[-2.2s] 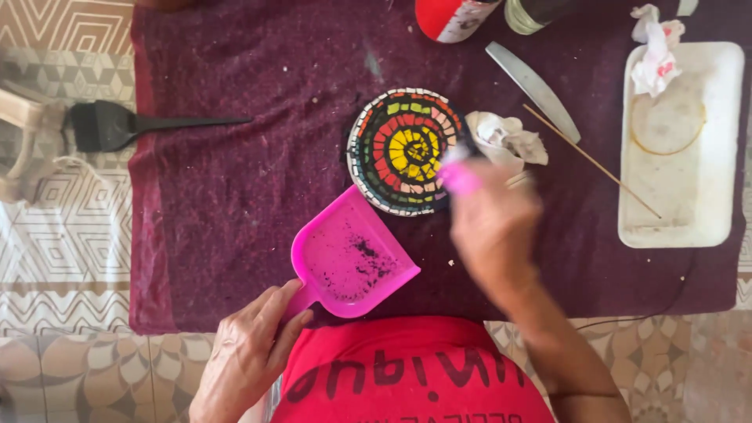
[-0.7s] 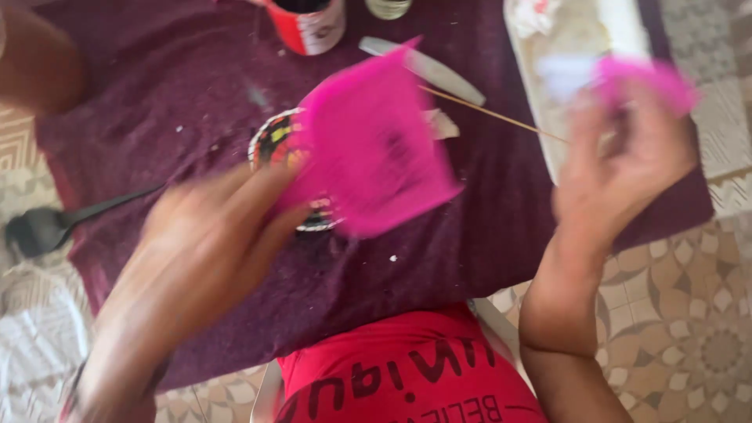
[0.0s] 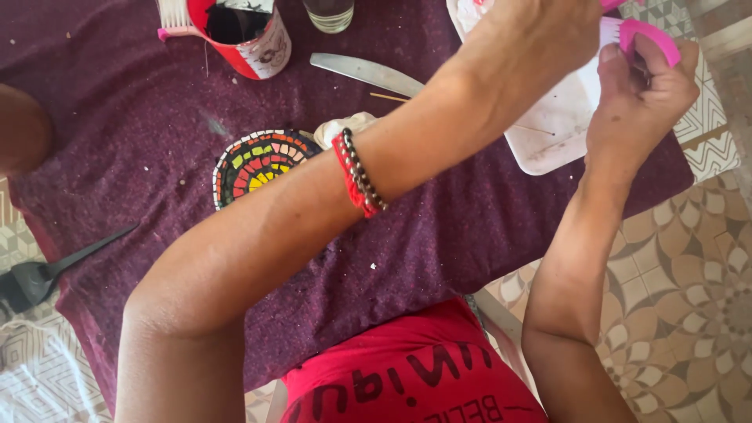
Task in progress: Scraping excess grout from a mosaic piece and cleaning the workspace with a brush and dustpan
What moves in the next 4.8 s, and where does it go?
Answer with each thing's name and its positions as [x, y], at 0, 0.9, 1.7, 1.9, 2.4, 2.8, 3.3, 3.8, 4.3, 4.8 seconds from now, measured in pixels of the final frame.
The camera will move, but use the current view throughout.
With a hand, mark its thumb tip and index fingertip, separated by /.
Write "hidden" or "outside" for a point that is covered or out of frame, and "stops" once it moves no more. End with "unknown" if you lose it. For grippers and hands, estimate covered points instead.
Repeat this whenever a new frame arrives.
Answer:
pink plastic dustpan: [609, 4] [230, 315] [227, 298] [223, 298] [238, 306] [264, 316] [101, 214] [133, 137] [129, 140] [129, 140]
small pink brush with white bristles: [629, 35] [308, 124] [252, 152] [248, 214] [286, 260] [297, 278] [189, 107] [205, 101] stops
crumpled white cloth: [345, 127] [345, 127] [345, 127] [345, 127] [345, 127] [345, 127] [345, 127] [345, 127] [283, 182] [294, 159]
left hand: [526, 4]/[549, 35] [209, 385]/[195, 355] [207, 364]/[198, 338] [205, 365]/[195, 339] [222, 374]/[212, 345] [241, 383]/[234, 351] [98, 292]/[91, 269] [136, 194]/[111, 186] [322, 163]/[303, 107] [313, 121]/[322, 73]
right hand: [612, 47]/[614, 34] [264, 141]/[260, 130] [204, 180]/[189, 181] [208, 223]/[195, 236] [255, 253]/[249, 253] [276, 284]/[268, 272] [179, 128]/[169, 117] [343, 153]/[331, 128] [359, 109]/[350, 103] [365, 136]/[370, 81]

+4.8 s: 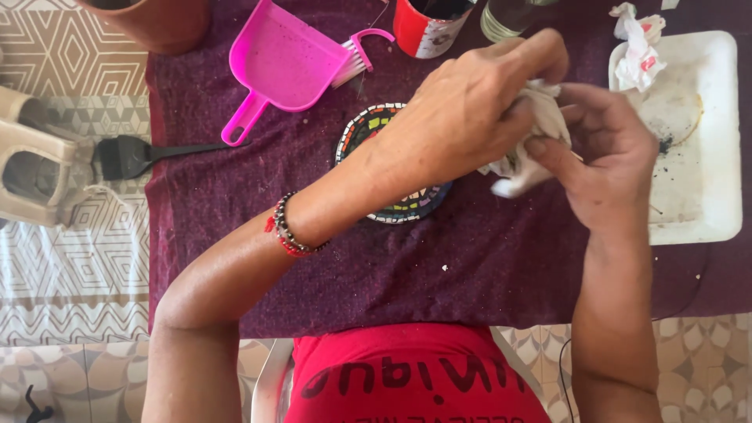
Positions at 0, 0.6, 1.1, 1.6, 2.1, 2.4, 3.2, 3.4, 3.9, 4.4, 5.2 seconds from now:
crumpled white cloth: [531, 139] [536, 142] [540, 149] [532, 130] [547, 178] [529, 186] [448, 179] [397, 157] [373, 142] [378, 147] [352, 154]
left hand: [517, 111]/[561, 72] [521, 107]/[522, 108] [560, 108]/[549, 109] [551, 38]/[547, 45] [559, 177]/[532, 156] [547, 157]/[537, 152] [404, 240]/[426, 223] [316, 161]/[320, 134] [316, 154]/[316, 117] stops
right hand: [529, 144]/[559, 96] [521, 167]/[530, 136] [551, 151]/[561, 106] [539, 160]/[537, 149] [568, 148]/[561, 142] [553, 185]/[524, 149] [456, 195]/[458, 193] [426, 170]/[419, 181] [415, 159]/[411, 174] [415, 164]/[414, 180] [370, 180]/[390, 174]

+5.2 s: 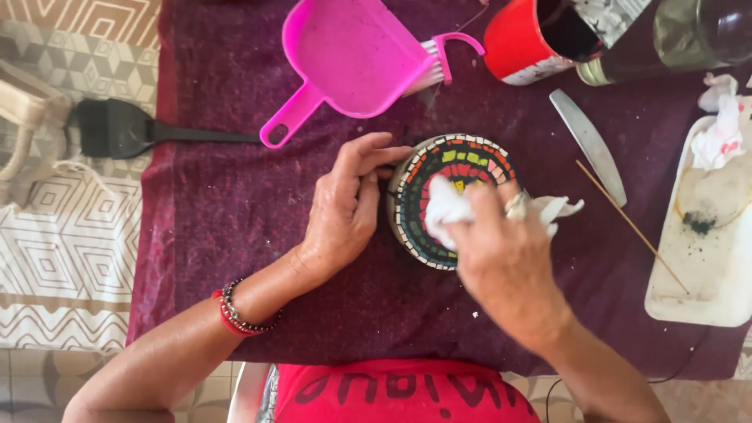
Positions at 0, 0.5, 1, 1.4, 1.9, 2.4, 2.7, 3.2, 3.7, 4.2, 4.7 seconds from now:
crumpled white cloth: [448, 211] [464, 187] [437, 224] [464, 191] [432, 221] [432, 190] [417, 221] [406, 221] [411, 242] [415, 237] [418, 200]
left hand: [373, 177]/[388, 142] [373, 179]/[387, 142] [399, 179]/[400, 144] [387, 177]/[399, 144] [380, 180]/[399, 143] [385, 182]/[401, 134] [379, 178]/[401, 134] [371, 187]/[394, 138] stops
right hand: [433, 221]/[459, 220] [465, 192]/[469, 203] [435, 222]/[465, 204] [452, 195]/[468, 198] [432, 220]/[447, 210] [430, 199]/[443, 192] [417, 222]/[432, 223] [396, 224]/[420, 227] [400, 249]/[418, 240] [407, 246]/[426, 247] [408, 216]/[428, 226]

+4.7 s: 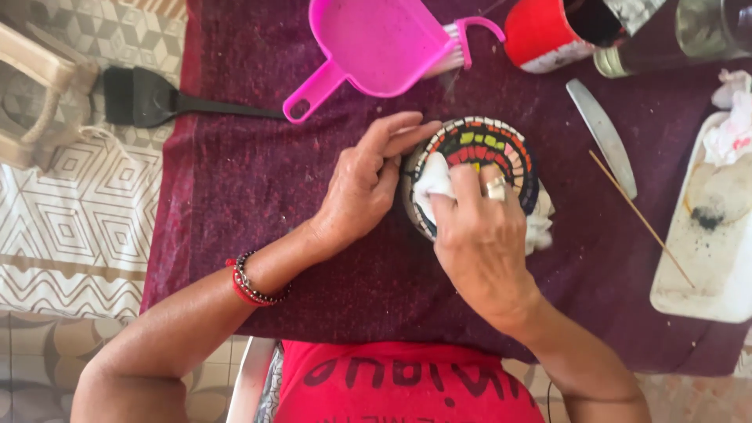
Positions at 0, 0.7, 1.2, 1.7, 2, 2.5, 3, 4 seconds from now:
crumpled white cloth: [434, 182] [450, 252] [435, 247] [423, 238] [429, 242] [454, 264] [447, 245] [443, 237]
right hand: [423, 198]/[442, 208] [439, 262]/[456, 255] [425, 257]/[445, 255] [412, 245]/[433, 241] [414, 251]/[436, 252] [445, 271]/[463, 277] [445, 250]/[458, 265] [438, 254]/[459, 250]

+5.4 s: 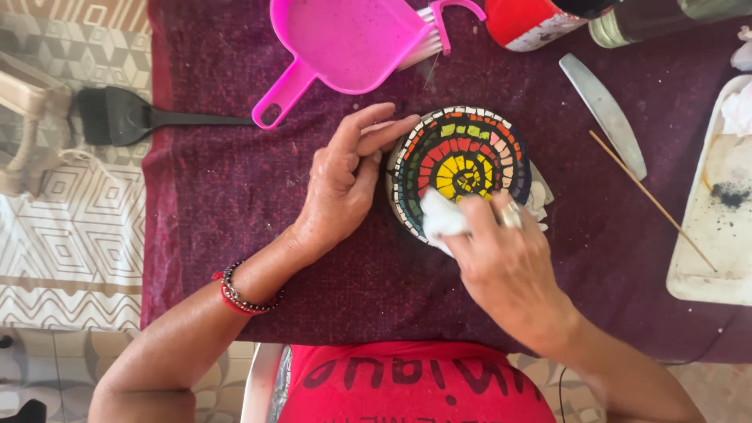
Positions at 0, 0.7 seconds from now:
crumpled white cloth: [442, 219] [432, 205]
right hand: [430, 233]/[452, 227] [427, 223]/[437, 198]

